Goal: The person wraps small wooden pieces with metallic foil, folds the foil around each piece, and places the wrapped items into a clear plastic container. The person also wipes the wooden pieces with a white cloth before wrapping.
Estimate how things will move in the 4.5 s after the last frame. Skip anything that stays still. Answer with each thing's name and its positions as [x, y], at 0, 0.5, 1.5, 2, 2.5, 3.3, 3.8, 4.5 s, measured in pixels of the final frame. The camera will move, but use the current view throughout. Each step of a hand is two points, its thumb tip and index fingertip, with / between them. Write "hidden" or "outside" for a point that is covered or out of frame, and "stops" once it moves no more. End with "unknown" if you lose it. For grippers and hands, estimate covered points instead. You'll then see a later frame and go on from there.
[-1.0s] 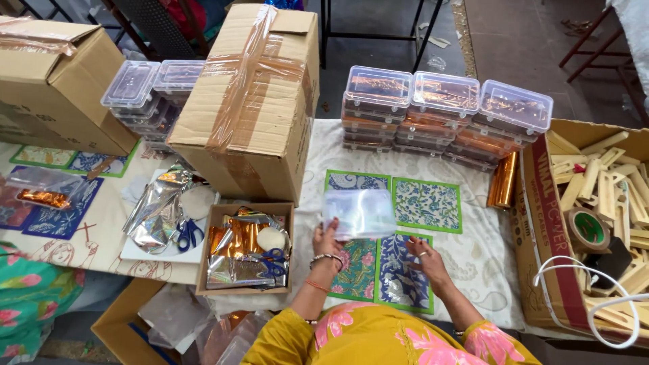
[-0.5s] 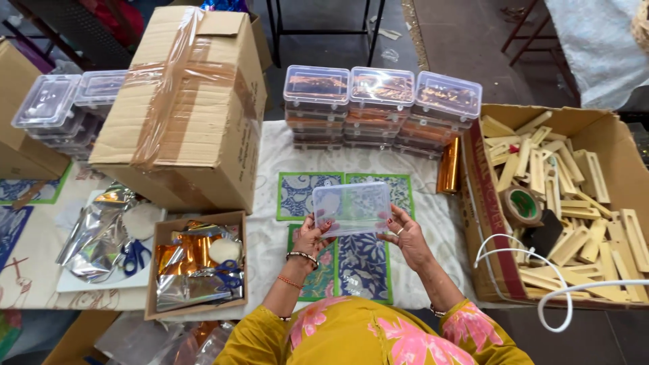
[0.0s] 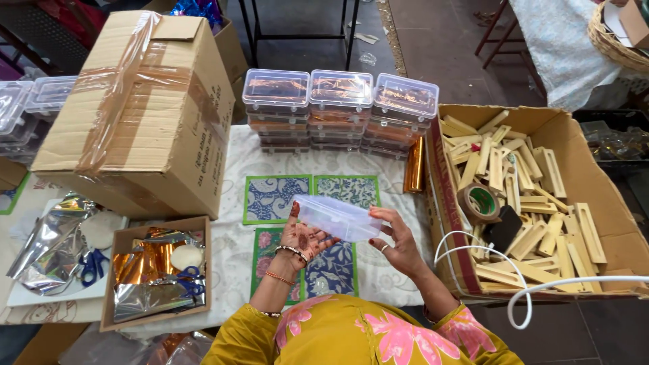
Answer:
clear plastic container with hinged lid: [338, 218] [352, 221] [330, 218] [327, 223] [302, 219] [277, 235] [305, 203] [290, 213]
white cloth: hidden hidden hidden hidden hidden hidden [438, 179] [355, 241]
left hand: [294, 212]/[307, 217] [341, 229]/[339, 226] [321, 220]/[313, 202] [313, 228]/[307, 203] [283, 219]/[296, 211] [266, 224]/[247, 211] [292, 219]/[274, 210] [277, 219]/[259, 210]
right hand: [370, 241]/[371, 215] [351, 267]/[357, 236] [352, 246]/[350, 227] [381, 210]/[380, 208] [420, 195]/[424, 187] [443, 222]/[446, 215] [444, 190]/[446, 187] [378, 206]/[368, 208]

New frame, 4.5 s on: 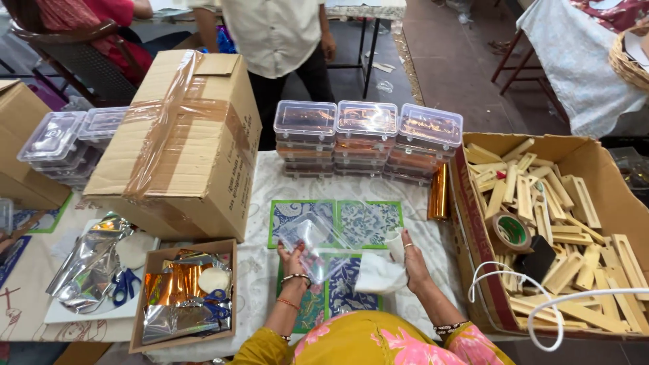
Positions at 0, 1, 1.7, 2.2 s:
clear plastic container with hinged lid: [314, 241] [345, 251] [366, 257] [369, 265]
white cloth: [381, 272] [395, 244] [377, 244] [377, 248]
left hand: [302, 247]/[284, 238] [321, 258]/[319, 252] [346, 265]/[344, 255] [358, 271]/[355, 265]
right hand: [405, 236]/[394, 238] [408, 235]/[404, 221] [381, 219]/[388, 198] [382, 219]/[388, 204]

